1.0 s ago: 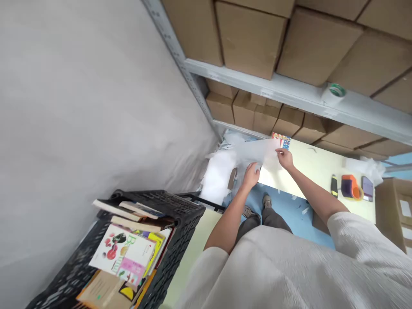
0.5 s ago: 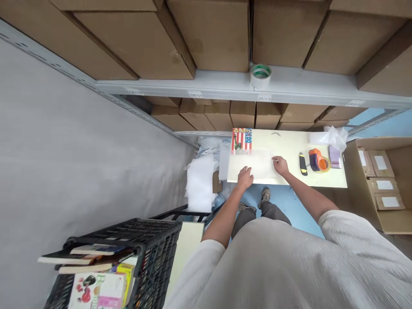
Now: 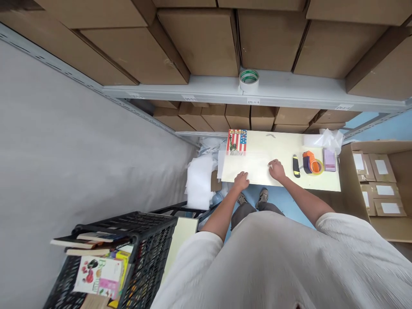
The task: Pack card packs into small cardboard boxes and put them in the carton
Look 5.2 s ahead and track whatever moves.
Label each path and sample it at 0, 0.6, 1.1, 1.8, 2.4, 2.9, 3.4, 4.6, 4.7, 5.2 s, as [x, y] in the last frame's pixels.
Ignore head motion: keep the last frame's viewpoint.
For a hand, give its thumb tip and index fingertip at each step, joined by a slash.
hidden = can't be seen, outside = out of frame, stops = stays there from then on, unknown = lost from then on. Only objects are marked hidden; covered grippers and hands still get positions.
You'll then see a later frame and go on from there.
translucent white foam wrapping sheet: [248, 167] [238, 165] [230, 165] [231, 166] [233, 163] [246, 163] [247, 168] [249, 165] stops
American flag patterned card pack: [237, 142] [237, 142] [237, 142] [234, 141] [231, 130] [250, 159] [253, 166] stops
left hand: [247, 180]/[248, 174] [236, 169]/[237, 161] [233, 169]/[237, 158] [234, 169]/[237, 157] [235, 170]/[238, 158] [235, 174]/[238, 164] [247, 181]/[248, 171] [246, 182]/[247, 171] [245, 182]/[245, 171] [248, 179]/[253, 171]
right hand: [271, 168]/[268, 165] [257, 160]/[256, 158] [245, 150]/[247, 148] [243, 147]/[244, 148] [242, 136]/[241, 135] [258, 162]/[258, 163] [265, 171]/[262, 170] [257, 172]/[257, 167] [256, 172]/[255, 167] [254, 171]/[252, 168]

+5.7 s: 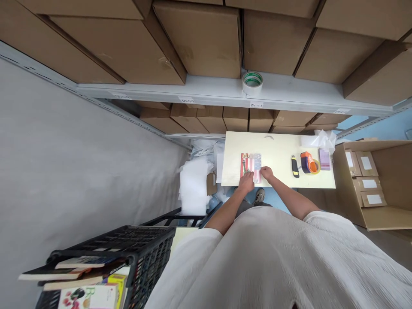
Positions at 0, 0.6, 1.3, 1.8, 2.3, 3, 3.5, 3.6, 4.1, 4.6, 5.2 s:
translucent white foam wrapping sheet: [250, 167] [249, 164] [231, 165] [235, 165] [249, 161] [256, 157] stops
American flag patterned card pack: [251, 167] [248, 164] [232, 165] [236, 165] [251, 161] [258, 156] stops
black and yellow utility knife: [295, 166] [295, 166] [295, 166] [295, 166] [295, 166] [295, 166] [293, 163] [293, 163] [273, 158] [252, 156] [250, 159]
left hand: [251, 182]/[255, 173] [257, 175]/[251, 171] [226, 173]/[229, 171] [227, 173]/[227, 169] [245, 169]/[241, 161] [255, 170]/[254, 163] [261, 173]/[261, 167] [260, 175]/[260, 168] [247, 174]/[248, 167] [230, 176]/[232, 169] [229, 179]/[232, 173]
right hand: [261, 171]/[260, 170] [253, 161]/[255, 168] [244, 168]/[243, 169] [245, 170]/[247, 166] [258, 166]/[261, 162] [276, 165]/[274, 163] [291, 171]/[290, 166] [291, 172]/[290, 167] [274, 158]/[273, 158] [254, 158]/[253, 158] [252, 161]/[252, 161]

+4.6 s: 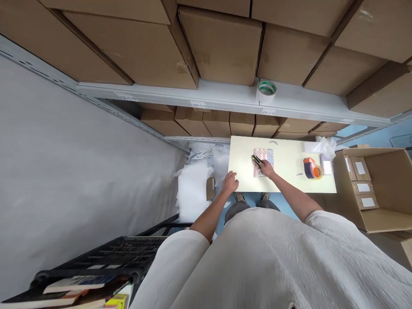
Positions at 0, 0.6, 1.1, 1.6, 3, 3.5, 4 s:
black and yellow utility knife: [258, 161] [255, 164] [258, 178] [269, 163] [328, 104] stops
left hand: [236, 181]/[237, 174] [234, 184]/[236, 178] [234, 183]/[236, 177] [233, 183]/[235, 177] [256, 175]/[254, 168] [255, 165]/[249, 158] [256, 164]/[253, 160]
right hand: [260, 163]/[259, 163] [258, 165]/[258, 165] [260, 178]/[262, 181] [268, 163]/[269, 165] [320, 117]/[315, 111] [276, 165]/[272, 162] [272, 167]/[271, 164]

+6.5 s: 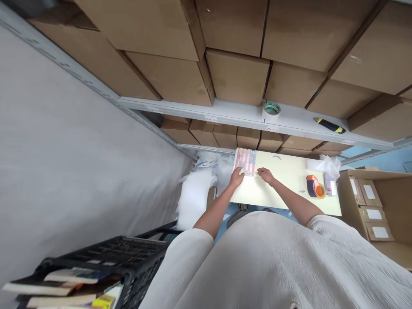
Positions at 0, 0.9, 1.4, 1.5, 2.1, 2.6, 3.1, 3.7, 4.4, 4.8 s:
small cardboard box with white labels: hidden outside outside outside outside outside outside outside [243, 240] [270, 197]
left hand: [243, 174]/[243, 168] [240, 241]/[237, 234] outside outside outside outside outside outside [260, 287]/[261, 262] [272, 232]/[278, 214]
right hand: [258, 173]/[257, 171] [249, 229]/[245, 228] outside outside outside outside outside outside [283, 242]/[279, 237] [296, 208]/[292, 204]

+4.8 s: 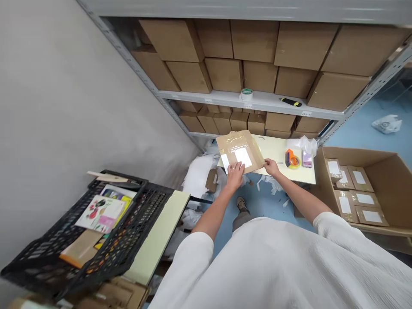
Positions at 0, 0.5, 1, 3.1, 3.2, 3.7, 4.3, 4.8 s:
small cardboard box with white labels: [240, 152] [238, 143] [243, 144] [259, 141] [259, 141] [257, 142] [259, 144] [260, 146]
left hand: [240, 177]/[245, 164] [238, 160]/[245, 153] [239, 151]/[242, 147] [248, 135]/[245, 135] [248, 134]/[246, 135] [247, 138]/[248, 136] [244, 150]/[248, 141] [250, 146]/[251, 139]
right hand: [263, 164]/[261, 163] [259, 150]/[256, 151] [261, 148]/[261, 147] [274, 135]/[274, 138] [276, 133]/[273, 137] [270, 139]/[273, 138] [273, 136]/[270, 137] [271, 143]/[271, 139]

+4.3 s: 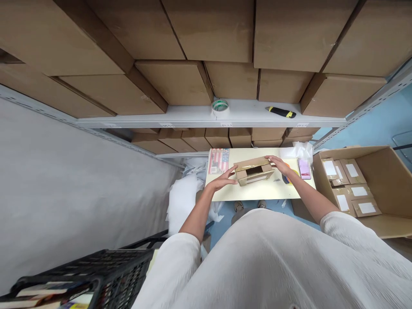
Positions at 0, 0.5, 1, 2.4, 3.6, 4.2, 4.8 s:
small cardboard box with white labels: [253, 171] [255, 172] [252, 177] [253, 175] [251, 176] [252, 177] [252, 180]
orange and blue tape dispenser: [289, 176] [289, 176] [289, 176] [288, 173] [257, 165] stops
left hand: [236, 182]/[238, 166] [243, 173]/[242, 161] [240, 178]/[239, 167] [247, 181]/[253, 175] [242, 179]/[247, 172] [241, 176]/[244, 171] [246, 169]/[243, 165]
right hand: [270, 159]/[265, 159] [268, 168]/[267, 160] [264, 174]/[263, 166] [284, 177]/[285, 176] [263, 172]/[265, 165] [266, 173]/[267, 165] [266, 173]/[266, 166]

